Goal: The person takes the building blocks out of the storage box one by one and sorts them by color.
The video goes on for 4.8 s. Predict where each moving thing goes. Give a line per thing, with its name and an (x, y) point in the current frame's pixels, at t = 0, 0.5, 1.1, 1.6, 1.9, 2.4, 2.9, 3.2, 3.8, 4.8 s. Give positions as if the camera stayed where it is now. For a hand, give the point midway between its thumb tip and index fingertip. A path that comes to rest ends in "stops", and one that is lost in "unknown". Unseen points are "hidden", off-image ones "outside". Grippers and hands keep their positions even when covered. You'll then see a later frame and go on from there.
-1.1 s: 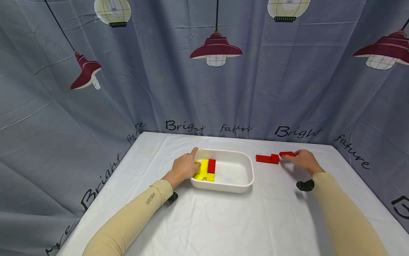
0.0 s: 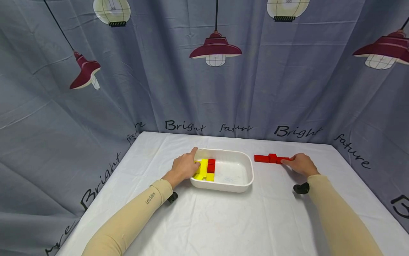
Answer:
right hand: (294, 164) (293, 159) (276, 149) (259, 146) (251, 145) (239, 147) (229, 149) (225, 152) (219, 158) (220, 162)

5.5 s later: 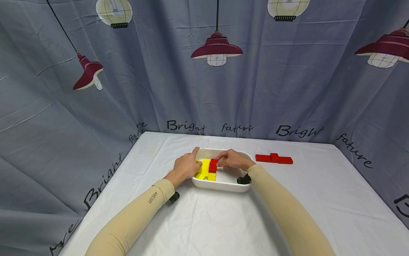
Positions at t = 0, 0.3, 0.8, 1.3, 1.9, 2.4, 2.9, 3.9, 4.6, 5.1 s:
red cube block: (214, 162) (215, 162) (215, 162) (216, 162) (218, 161) (229, 155) (245, 151) (259, 159) (260, 162) (260, 162)
right hand: (221, 163) (221, 164) (222, 164) (223, 165) (225, 162) (237, 156) (253, 152) (268, 160) (269, 166) (268, 166)

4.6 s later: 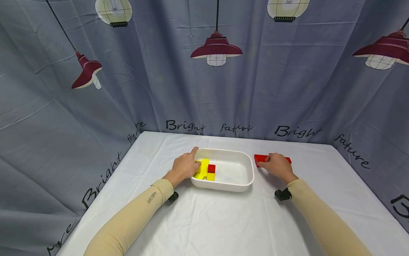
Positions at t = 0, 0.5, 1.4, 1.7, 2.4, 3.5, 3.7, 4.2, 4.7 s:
right hand: (268, 166) (267, 166) (259, 157) (251, 157) (235, 155) (222, 158) (221, 160) (220, 165) (220, 165)

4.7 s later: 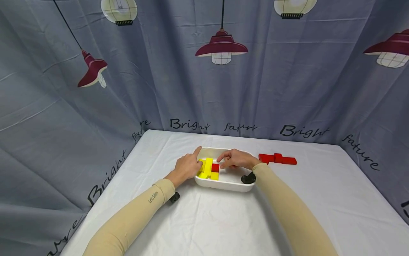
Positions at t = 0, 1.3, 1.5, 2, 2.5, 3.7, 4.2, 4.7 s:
red cube block: (215, 168) (215, 167) (216, 167) (219, 162) (227, 157) (257, 151) (270, 154) (276, 158)
right hand: (224, 165) (223, 168) (223, 168) (225, 162) (234, 156) (267, 150) (278, 154) (284, 158)

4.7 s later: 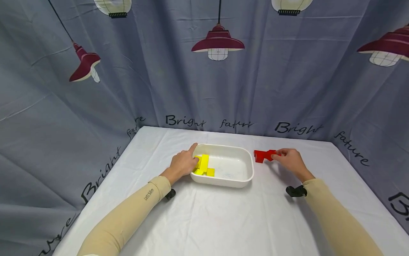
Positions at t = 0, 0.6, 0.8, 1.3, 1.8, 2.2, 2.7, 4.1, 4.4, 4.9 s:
right hand: (279, 155) (278, 160) (277, 161) (275, 161) (275, 161) (276, 159) (266, 155) (234, 155) (229, 157) (222, 161)

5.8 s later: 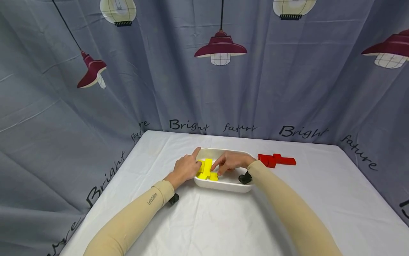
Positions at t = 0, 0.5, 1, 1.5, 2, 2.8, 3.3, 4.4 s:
right hand: (220, 173) (219, 174) (224, 174) (230, 172) stops

